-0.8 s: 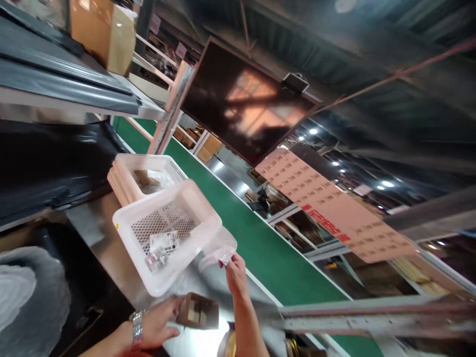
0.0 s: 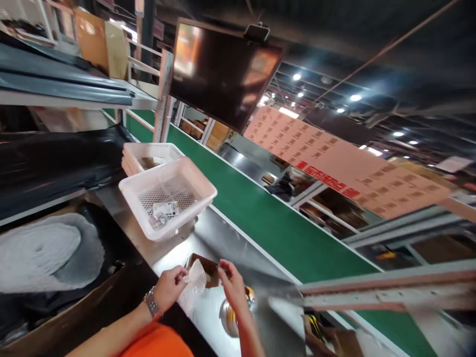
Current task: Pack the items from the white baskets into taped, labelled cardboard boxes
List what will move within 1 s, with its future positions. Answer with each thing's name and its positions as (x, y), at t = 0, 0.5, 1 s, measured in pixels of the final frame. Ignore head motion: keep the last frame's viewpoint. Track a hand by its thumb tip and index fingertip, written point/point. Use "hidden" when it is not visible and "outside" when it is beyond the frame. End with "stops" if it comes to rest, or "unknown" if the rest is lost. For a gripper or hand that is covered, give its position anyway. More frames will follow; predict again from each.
clear bubble wrap pouch: (193, 288) (173, 275) (173, 268)
left hand: (188, 281)/(187, 280) (174, 266)/(175, 267) (175, 250)/(175, 254)
right hand: (216, 266)/(217, 264) (169, 220)/(156, 212) (169, 216)/(164, 208)

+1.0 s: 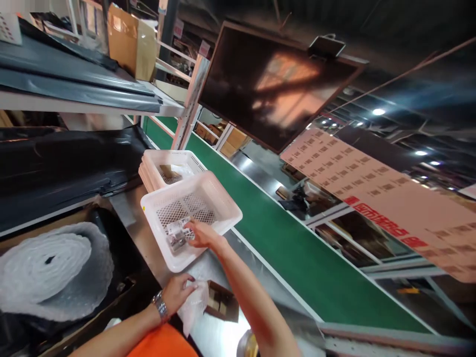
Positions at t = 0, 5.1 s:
clear bubble wrap pouch: (193, 305) (242, 298)
right hand: (189, 240)/(184, 230) (273, 321)/(270, 315)

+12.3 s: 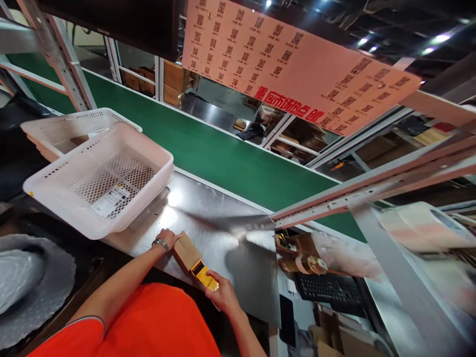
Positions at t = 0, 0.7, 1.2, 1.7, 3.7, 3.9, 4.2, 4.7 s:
small brown cardboard box: (186, 252) (203, 264) (174, 249) (174, 257) hidden (179, 240) stops
yellow tape dispenser: (206, 279) (225, 276) (201, 258) (186, 254) (217, 249) stops
white shipping label: (112, 200) (112, 200) (112, 200) (112, 200) (112, 200) (112, 200) (112, 200) (108, 185)
left hand: (180, 236)/(176, 241) (204, 283)/(215, 253) (167, 258)/(171, 233) (171, 263)/(179, 235) unknown
right hand: (208, 290)/(206, 277) (227, 290)/(223, 275) (201, 273)/(196, 260) (180, 261)/(180, 253) (187, 213)/(194, 206) (126, 193)/(124, 191) (124, 197)/(117, 189) (124, 190)/(124, 180)

